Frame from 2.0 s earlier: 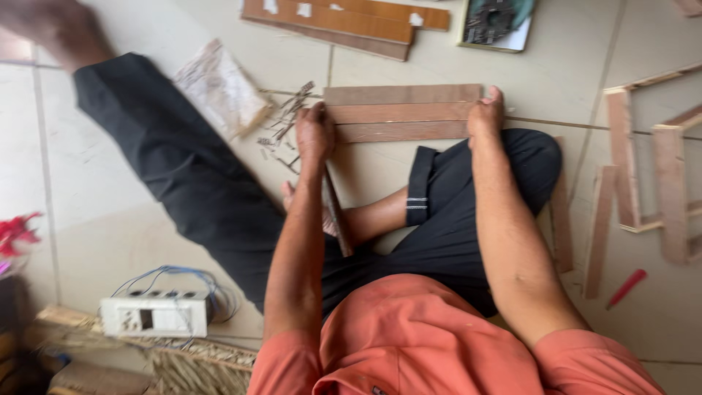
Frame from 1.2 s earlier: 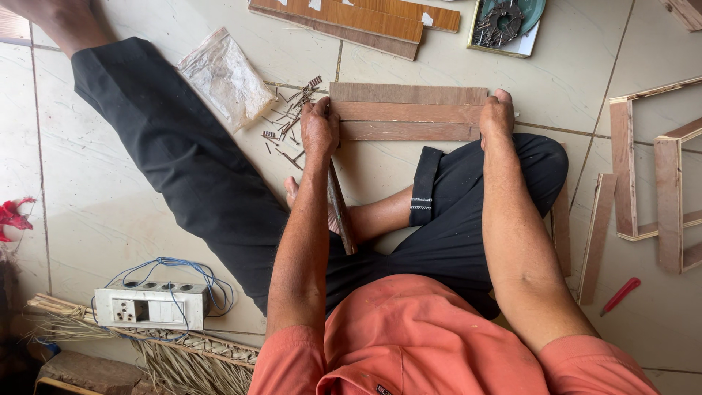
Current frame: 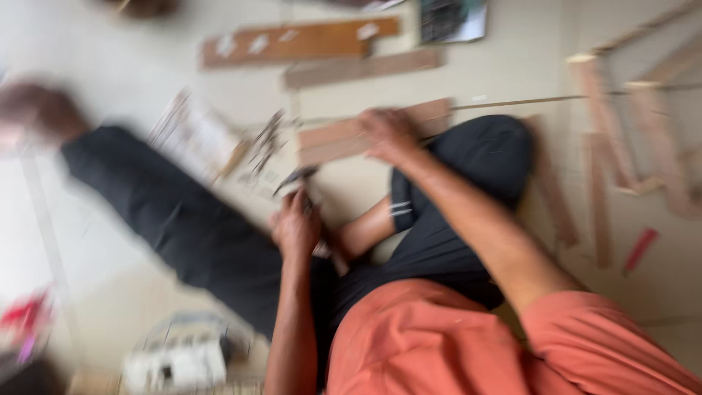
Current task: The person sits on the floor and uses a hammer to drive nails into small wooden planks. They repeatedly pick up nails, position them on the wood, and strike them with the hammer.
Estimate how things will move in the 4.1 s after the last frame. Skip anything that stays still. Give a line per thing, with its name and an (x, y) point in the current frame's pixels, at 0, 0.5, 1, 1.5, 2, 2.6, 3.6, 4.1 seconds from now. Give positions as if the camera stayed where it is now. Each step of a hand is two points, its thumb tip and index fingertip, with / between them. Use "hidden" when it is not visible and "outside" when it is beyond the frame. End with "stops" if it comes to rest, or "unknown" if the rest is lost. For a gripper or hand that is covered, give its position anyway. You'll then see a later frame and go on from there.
hammer with wooden handle: (313, 208) (309, 210) (306, 208) (307, 203) (311, 203) (311, 203) (311, 203) (310, 195)
reddish wooden plank: (373, 124) (380, 127) (371, 130) (377, 128) (382, 131) (383, 129) (390, 131) (390, 131)
brown wooden plank: (371, 143) (375, 151) (368, 151) (366, 150) (357, 148) (351, 145) (324, 143) (324, 143)
small metal nail: hidden hidden hidden hidden hidden hidden (336, 168) (341, 109)
left hand: (317, 207)/(303, 190) (312, 205)/(294, 185) (316, 205)/(296, 188) (324, 201)/(305, 182) (267, 158)/(263, 155) (271, 146)/(266, 150) (338, 172)/(331, 171) (333, 221)/(318, 199)
right hand: (364, 157)/(354, 123) (373, 135)/(365, 116) (372, 152)/(367, 118) (380, 159)/(379, 121) (367, 155)/(368, 128) (360, 147)/(358, 130) (342, 166)/(339, 165) (331, 111)/(332, 110)

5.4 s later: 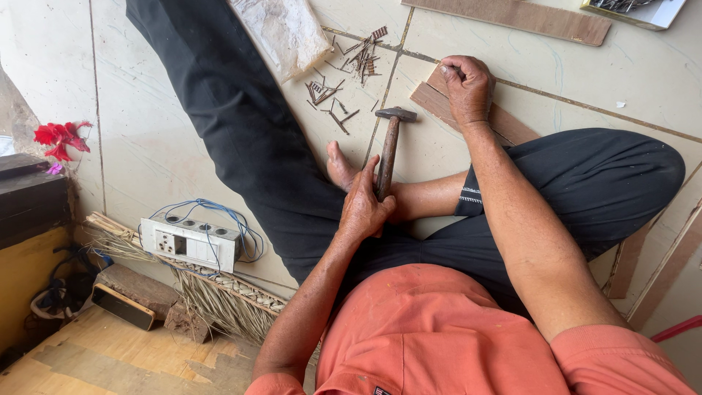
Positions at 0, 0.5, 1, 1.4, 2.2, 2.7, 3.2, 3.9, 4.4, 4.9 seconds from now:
hammer with wooden handle: (387, 162) (388, 162) (388, 163) (411, 119) (416, 107) (423, 101) (418, 106) (327, 132) (329, 127) (336, 125)
left hand: (390, 200)/(375, 155) (392, 197)/(375, 161) (387, 188)/(384, 169) (410, 168)/(392, 139) (412, 145)/(398, 118) (405, 154)/(395, 125) (403, 152)/(389, 122) (341, 170)/(328, 152) (346, 168)/(329, 146) (349, 165)/(335, 147)
right hand: (441, 68)/(444, 63) (440, 70)/(442, 63) (438, 67)/(440, 59) (438, 70)/(447, 45) (437, 70)/(446, 46) (456, 79)/(466, 31) (455, 78)/(466, 30) (378, 78)/(379, 74) (385, 76)/(387, 78) (401, 113)/(403, 108)

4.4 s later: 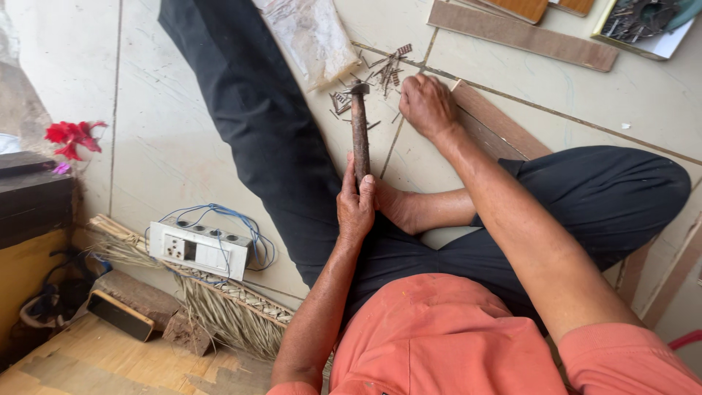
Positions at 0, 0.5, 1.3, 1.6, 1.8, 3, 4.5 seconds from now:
hammer with wooden handle: (360, 135) (364, 134) (367, 135) (369, 135) (370, 133) (424, 137) (430, 123)
small metal nail: hidden (421, 127) (461, 98) (463, 91) (462, 92) (457, 95) hidden
left hand: (370, 176)/(353, 155) (373, 174)/(358, 156) (377, 176)/(358, 155) (379, 177)/(360, 156) (380, 176)/(360, 154) (420, 180)/(404, 153) (421, 168)/(409, 140)
right hand: (407, 91)/(409, 93) (420, 126)/(422, 122) (460, 96)/(462, 94) (462, 90)/(465, 88) (461, 92)/(464, 90) (458, 95)/(462, 86) (472, 103)/(484, 73)

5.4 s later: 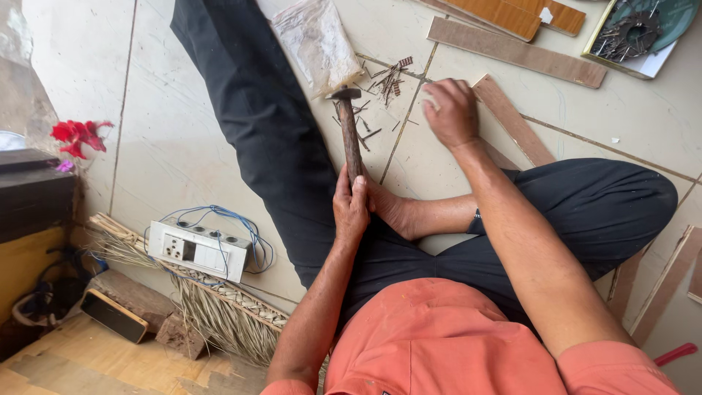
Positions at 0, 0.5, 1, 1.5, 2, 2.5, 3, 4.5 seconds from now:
hammer with wooden handle: (350, 139) (351, 136) (350, 137) (352, 139) (352, 139) (402, 147) (423, 143) (420, 135)
left hand: (361, 177)/(352, 158) (363, 173)/(354, 156) (365, 176)/(352, 158) (369, 178)/(350, 159) (370, 179)/(349, 159) (399, 191)/(386, 165) (416, 181)/(402, 155) (409, 178)/(400, 151)
right hand: (430, 102)/(430, 86) (416, 120)/(418, 118) (424, 130)/(423, 123) (446, 109)/(450, 107) (446, 108)/(450, 106) (441, 114)/(445, 101) (438, 117)/(448, 99) (456, 125)/(464, 90)

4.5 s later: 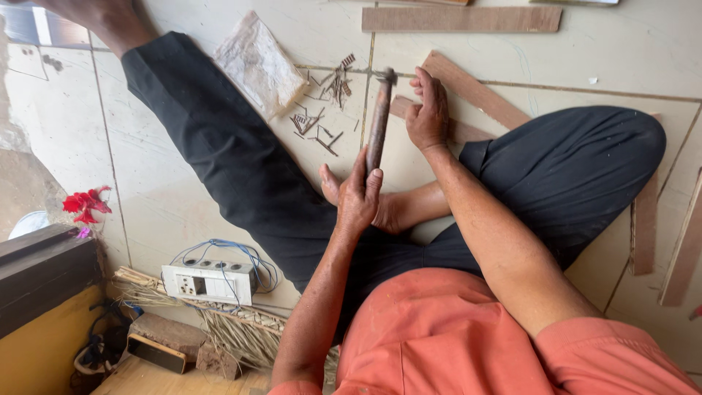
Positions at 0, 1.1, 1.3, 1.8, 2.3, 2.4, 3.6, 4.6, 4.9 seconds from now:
hammer with wooden handle: (378, 126) (329, 149) (334, 146) (337, 147) (339, 146) (339, 146) (383, 152) stops
left hand: (378, 171)/(363, 147) (344, 188)/(325, 167) (348, 187)/(329, 166) (355, 187)/(329, 165) (359, 188)/(333, 166) (359, 188)/(333, 166) (384, 191)/(369, 168) stops
right hand: (418, 104)/(415, 68) (375, 138)/(372, 133) (402, 115)/(401, 109) (406, 105)/(405, 100) (403, 105)/(403, 101) (403, 105)/(403, 101) (400, 109)/(398, 95) (414, 114)/(413, 85) (414, 113)/(413, 85)

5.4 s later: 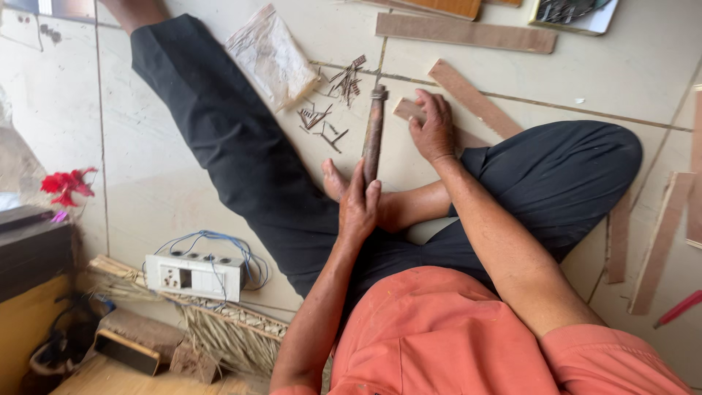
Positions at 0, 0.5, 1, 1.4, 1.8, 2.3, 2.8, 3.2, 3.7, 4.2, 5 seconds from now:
hammer with wooden handle: (373, 137) (360, 142) (359, 134) (361, 135) (361, 137) (361, 137) (360, 141) (383, 160) (379, 159) (367, 178) (369, 169)
reddish wooden plank: (487, 110) (474, 95) outside (496, 111) (490, 114) (468, 130) (461, 132) (461, 134) (458, 136) (467, 132) (467, 132)
brown wooden plank: (462, 137) (454, 116) (556, 4) (492, 91) (483, 93) (479, 110) (476, 113) (477, 119) stops
left hand: (374, 183)/(360, 161) (366, 177)/(354, 157) (368, 169)/(356, 151) (369, 171)/(357, 153) (370, 171)/(357, 153) (370, 171)/(357, 154) (369, 175)/(356, 158) (377, 179)/(385, 169) (376, 181)/(381, 170) (364, 196)/(374, 188) (369, 187)/(378, 179)
right hand: (415, 120)/(418, 91) (450, 130)/(467, 66) (527, 19)/outside (521, 76)/(563, 95) (473, 138)/(450, 95) (466, 139)/(469, 94) (461, 143)/(466, 100) (460, 147)/(465, 105) (458, 149)/(463, 106) (417, 135)/(414, 117) (375, 78)/(375, 78)

